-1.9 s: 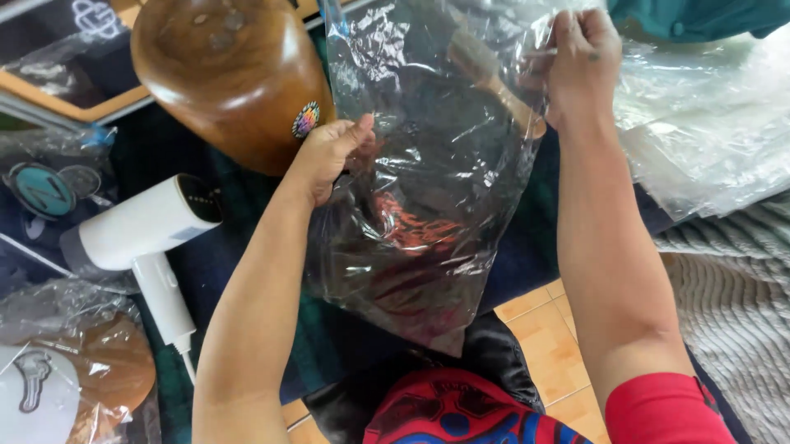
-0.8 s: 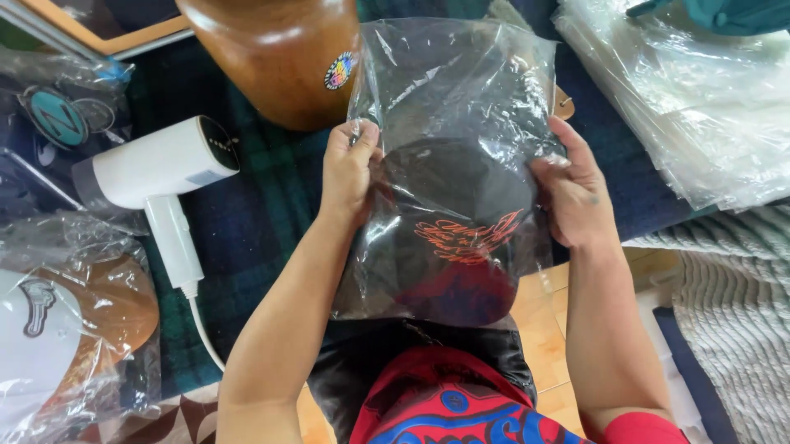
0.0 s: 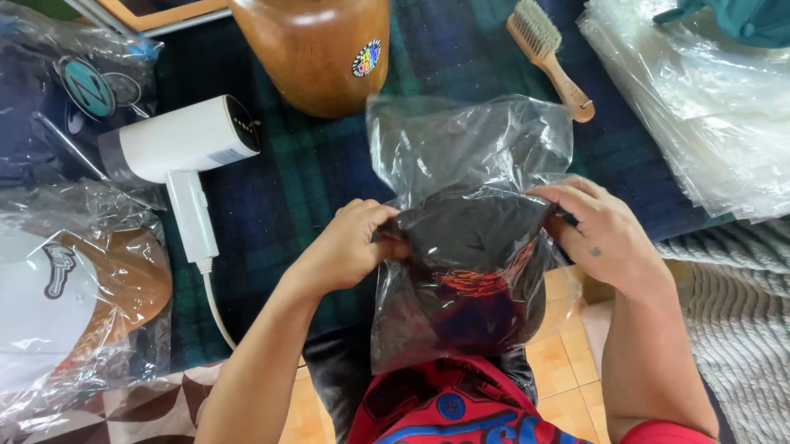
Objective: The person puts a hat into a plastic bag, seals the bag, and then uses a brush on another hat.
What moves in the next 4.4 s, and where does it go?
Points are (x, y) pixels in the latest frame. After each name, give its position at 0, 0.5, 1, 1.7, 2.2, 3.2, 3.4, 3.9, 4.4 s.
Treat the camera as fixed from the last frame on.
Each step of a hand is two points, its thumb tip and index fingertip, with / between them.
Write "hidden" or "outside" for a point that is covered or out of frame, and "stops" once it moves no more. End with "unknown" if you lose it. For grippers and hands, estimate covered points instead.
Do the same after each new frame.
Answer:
black cap with orange embroidery: (469, 269) (488, 340) (426, 195) (415, 207) (412, 201) (398, 212) (389, 216) (310, 326) outside
clear plastic bag: (467, 228) (481, 327) (430, 204) (420, 198) (414, 195) (399, 205) (390, 213) (309, 317) outside
left hand: (408, 251)/(403, 239) (333, 263)/(340, 248) (358, 165)/(351, 138) (423, 253)/(356, 175) (431, 253)/(360, 170) (436, 236)/(347, 176) (427, 236)/(342, 177) (284, 330)/(225, 268) outside
right hand: (561, 220)/(530, 192) (681, 235)/(661, 183) (490, 147)/(482, 108) (430, 235)/(481, 161) (453, 207)/(486, 139) (438, 210)/(479, 149) (436, 204)/(469, 152) (397, 276)/(401, 209) outside

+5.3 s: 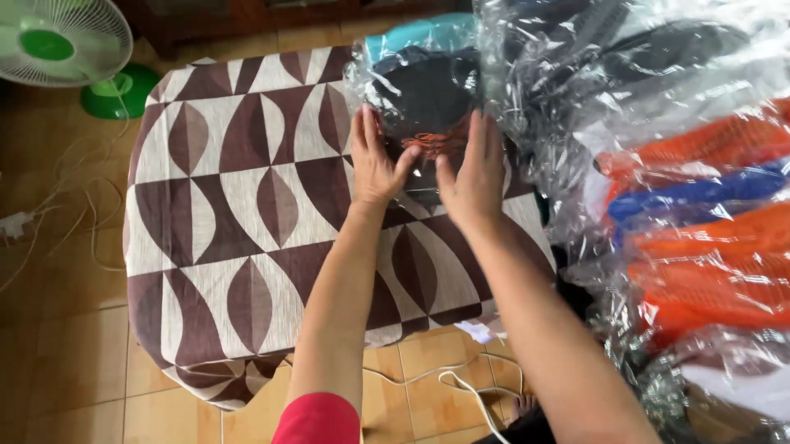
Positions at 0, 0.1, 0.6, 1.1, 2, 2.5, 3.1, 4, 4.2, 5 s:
black cap with orange embroidery: (426, 123) (427, 122) (430, 111) (444, 97) (456, 118) hidden hidden hidden hidden hidden
clear plastic bag: (423, 127) (427, 125) (429, 120) (443, 106) (453, 126) hidden hidden hidden hidden hidden
left hand: (422, 150)/(363, 106) (426, 153)/(370, 107) (453, 18)/outside (472, 13)/(431, 15) (463, 101)/(437, 65) unknown
right hand: (441, 157)/(476, 110) (419, 184)/(442, 135) (408, 180)/(439, 138) (406, 163)/(442, 122) (435, 354)/(428, 311) outside unknown

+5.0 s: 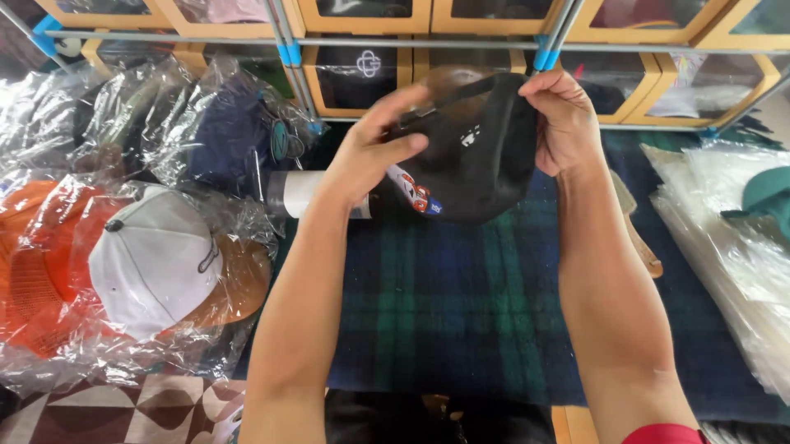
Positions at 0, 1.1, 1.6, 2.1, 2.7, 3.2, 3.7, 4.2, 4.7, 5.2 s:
black cap with tiger patch: (467, 150) (460, 129) (466, 138) (473, 254) (466, 249) (464, 248) (463, 238) (466, 201) (468, 266) (466, 340)
left hand: (417, 136)/(415, 94) (412, 88)/(425, 93) (409, 91)/(422, 96) (398, 194)/(410, 182) (406, 186)/(411, 158) (408, 186)/(414, 163) (391, 186)/(393, 178) (410, 144)/(413, 139) (428, 239)/(414, 198) (418, 316)/(426, 280)
right hand: (526, 89)/(531, 86) (492, 108)/(500, 106) (486, 140)/(487, 131) (533, 213)/(518, 189) (525, 176)/(517, 162) (539, 184)/(518, 187) (535, 200)/(526, 187) (510, 151)/(508, 134) (516, 233)/(538, 213) (532, 302)/(529, 273)

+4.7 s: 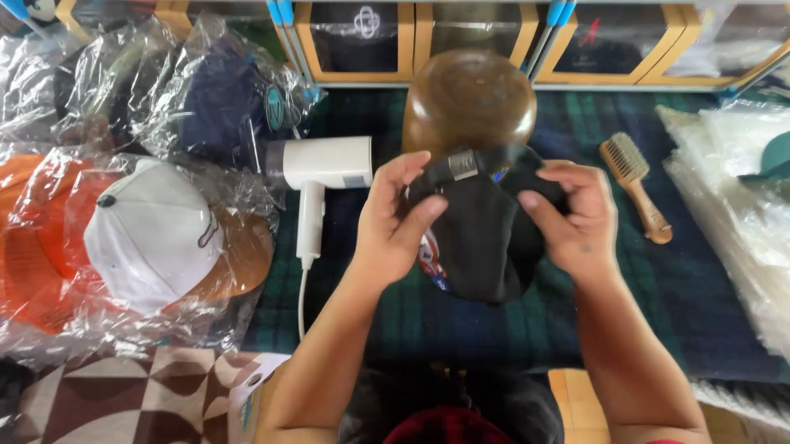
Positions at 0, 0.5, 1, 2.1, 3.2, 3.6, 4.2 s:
black cap with tiger patch: (479, 224) (481, 293) (468, 286) (455, 290) (452, 309) (451, 313) (462, 298)
left hand: (436, 200)/(421, 157) (426, 278)/(434, 242) (440, 285)/(452, 265) (445, 276)/(462, 274) (466, 297)/(481, 277) (462, 286)/(476, 277) (441, 280)/(455, 270)
right hand: (526, 193)/(550, 171) (543, 262)/(540, 233) (496, 285)/(499, 276) (479, 292)/(488, 294) (476, 309)/(497, 305) (476, 315)/(495, 306) (481, 267)/(480, 255)

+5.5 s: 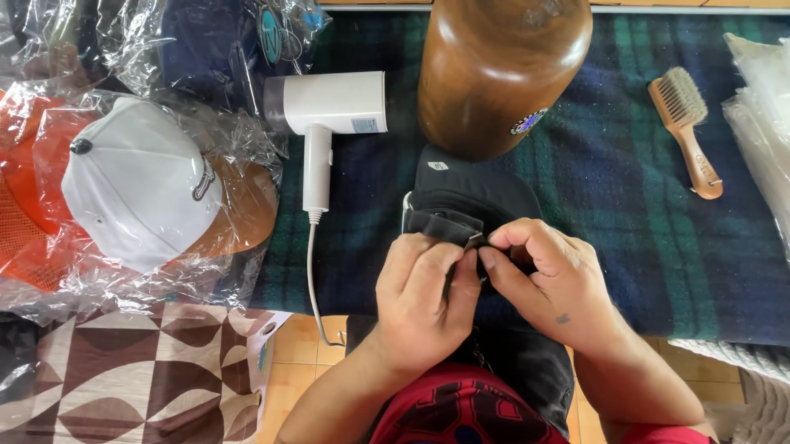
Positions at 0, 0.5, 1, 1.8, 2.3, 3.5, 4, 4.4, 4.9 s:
black cap with tiger patch: (472, 216) (467, 226) (472, 229) (483, 238) (490, 236) (498, 76) (500, 77) (502, 76) (497, 86)
left hand: (469, 255)/(461, 254) (451, 248)/(432, 233) (447, 250)/(426, 201) (459, 238)/(465, 215) (477, 246)/(482, 209) outside outside/(430, 5) (437, 118)/(426, 88) (425, 47)/(411, 18)
right hand: (489, 254)/(497, 247) (493, 248)/(492, 245) (503, 236)/(503, 232) (506, 219)/(504, 218) (512, 214)/(506, 211) outside outside (573, 101)/(582, 80) (593, 39)/(579, 19)

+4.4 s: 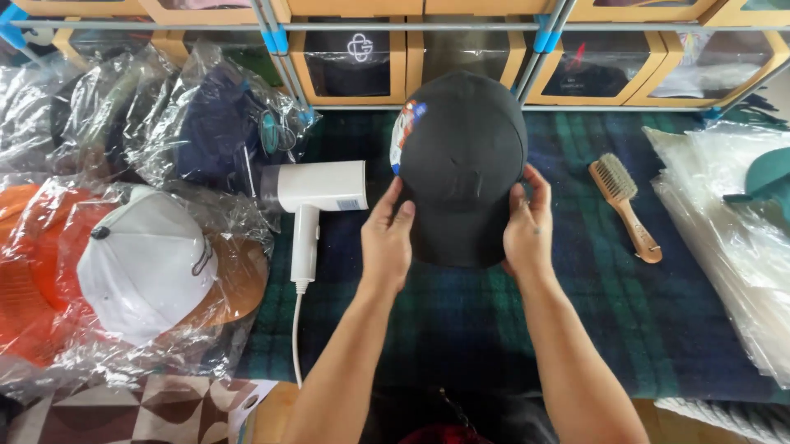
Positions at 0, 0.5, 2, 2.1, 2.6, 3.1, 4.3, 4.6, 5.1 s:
black cap with tiger patch: (460, 166) (455, 176) (465, 263) (462, 256) (464, 240) (464, 242) (461, 249) (461, 253) (461, 245)
wooden brush: (625, 207) (625, 207) (625, 207) (625, 207) (625, 207) (623, 201) (567, 209) (568, 220) (546, 210)
left hand: (407, 202)/(397, 177) (393, 151)/(383, 127) (413, 185)/(413, 162) (408, 176)/(416, 164) (395, 177)/(419, 155) (385, 178)/(402, 166) (392, 187)/(408, 155) stops
right hand: (521, 185)/(528, 167) (526, 143)/(516, 125) (515, 183)/(498, 168) (523, 183)/(499, 168) (540, 162)/(510, 177) (618, 201)/(644, 185) (572, 238)/(573, 203) (572, 254)/(574, 224) (556, 232)/(549, 216)

